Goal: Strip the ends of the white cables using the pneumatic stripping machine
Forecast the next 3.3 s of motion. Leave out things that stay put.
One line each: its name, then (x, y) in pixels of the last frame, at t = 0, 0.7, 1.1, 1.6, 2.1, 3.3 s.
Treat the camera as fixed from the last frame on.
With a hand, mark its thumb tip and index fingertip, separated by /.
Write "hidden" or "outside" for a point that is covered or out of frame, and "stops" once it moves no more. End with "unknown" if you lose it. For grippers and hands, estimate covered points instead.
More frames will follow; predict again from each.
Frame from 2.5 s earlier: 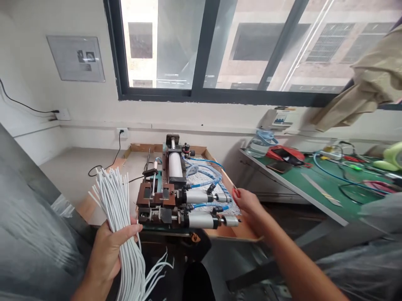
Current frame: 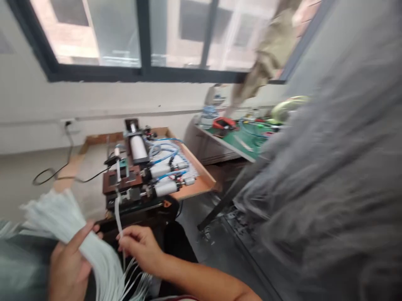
bundle of white cables: (85, 238) (93, 223) (93, 221) (90, 225) (92, 228) (94, 256)
single white cable: (119, 226) (123, 211) (125, 207) (123, 208) (115, 235) hidden
left hand: (85, 227)/(86, 222) (100, 209)/(95, 208) (99, 208)/(95, 207) (101, 212)/(94, 210) (104, 214)/(101, 212) (99, 236)/(96, 234)
right hand: (119, 240)/(113, 245) (125, 209)/(120, 214) (126, 207)/(123, 210) (125, 209)/(120, 214) (121, 234)/(116, 248) unknown

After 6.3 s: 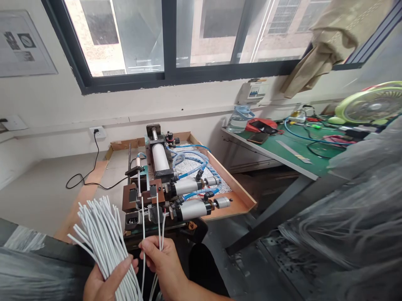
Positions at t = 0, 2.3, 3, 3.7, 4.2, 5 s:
bundle of white cables: (112, 255) hidden (101, 267) (98, 277) (94, 264) (111, 277)
single white cable: (144, 234) (144, 236) (129, 266) (124, 287) (121, 279) hidden
right hand: (143, 241)/(139, 250) (145, 245)/(142, 253) (137, 276)/(133, 287) (151, 248)/(144, 292) (147, 230)/(139, 264) (148, 279)/outside

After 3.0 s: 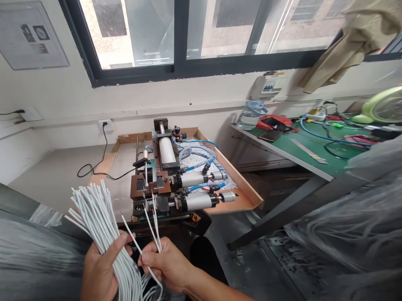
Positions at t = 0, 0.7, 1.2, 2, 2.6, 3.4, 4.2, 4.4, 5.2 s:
bundle of white cables: (112, 244) (109, 252) (105, 241) (121, 253) (123, 283) (129, 295) (130, 297) (129, 297) outside
single white cable: (137, 246) (132, 262) (129, 257) hidden hidden hidden hidden hidden hidden
left hand: (125, 235)/(122, 232) (125, 241)/(120, 233) (122, 238)/(117, 230) (132, 240)/(128, 233) (140, 278)/(133, 264) (150, 297)/(144, 293) (147, 292)/(145, 284) (147, 300)/outside outside/(131, 293)
right hand: (143, 254)/(140, 264) (157, 232)/(150, 269) (153, 216)/(145, 245) (154, 258)/outside (149, 259)/(154, 277) (168, 253)/(166, 265) (155, 277)/(157, 289) (156, 269)/(161, 283) (185, 236)/(181, 246)

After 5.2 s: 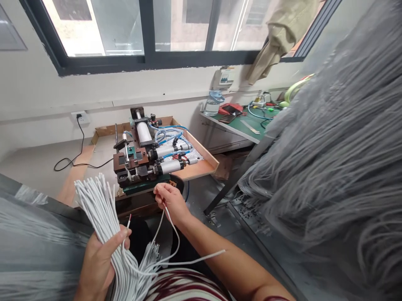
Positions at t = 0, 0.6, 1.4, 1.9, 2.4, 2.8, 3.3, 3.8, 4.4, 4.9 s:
bundle of white cables: (112, 238) (105, 221) (106, 208) (106, 202) (117, 206) (108, 201) (110, 199) (107, 199) (113, 197) (106, 197)
single white cable: hidden (131, 222) (134, 182) (151, 178) hidden hidden hidden hidden hidden hidden
single white cable: hidden hidden hidden hidden (125, 190) (134, 183) (133, 182) (146, 179) hidden hidden
left hand: (126, 231)/(124, 228) (117, 210)/(114, 205) unknown
right hand: (160, 184)/(158, 193) (131, 234)/(131, 241) (135, 180)/(129, 188) (146, 178)/(145, 188) (130, 191)/(128, 198) (135, 181)/(135, 188) (128, 185)/(125, 191) (134, 181)/(133, 189) (126, 190)/(126, 193) (135, 180)/(136, 187)

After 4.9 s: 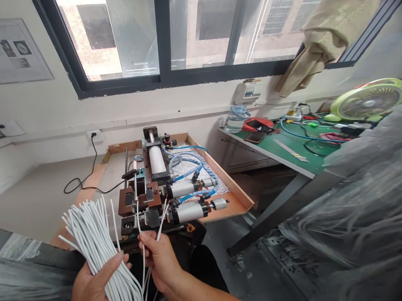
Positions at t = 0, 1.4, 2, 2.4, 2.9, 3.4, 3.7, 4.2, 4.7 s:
bundle of white cables: (102, 259) (109, 262) (106, 266) (105, 269) (107, 267) (112, 271) (108, 271) (108, 269) (112, 272)
left hand: (123, 252)/(118, 248) (124, 256)/(120, 247) (121, 259)/(117, 253) (123, 262)/(119, 257) (125, 262)/(121, 256) (127, 265)/(125, 257) (125, 267)/(122, 262) (127, 267)/(123, 264) (129, 269)/(126, 264)
right hand: (141, 234)/(141, 243) (134, 242)/(129, 248) (144, 259)/(140, 268) (139, 251)/(134, 256) (142, 241)/(142, 249) (133, 248)/(134, 255) (142, 246)/(142, 256) (139, 243)/(137, 249) (141, 250)/(142, 259)

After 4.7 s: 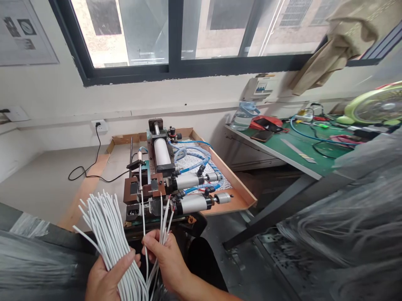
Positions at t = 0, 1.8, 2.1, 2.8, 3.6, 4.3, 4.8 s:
bundle of white cables: (117, 253) (113, 226) (112, 215) (123, 192) (114, 214) (115, 249) (108, 243)
red-handled cutters: hidden hidden (220, 162) (154, 184) (229, 166) hidden hidden
single white cable: hidden (146, 241) (142, 225) (142, 207) (143, 218) (144, 242) (144, 219)
left hand: (133, 252)/(129, 248) (131, 220)/(123, 211) (127, 204)/(122, 200) (137, 183)/(133, 180) (130, 205)/(126, 202) (131, 235)/(128, 229) (124, 235)/(119, 231)

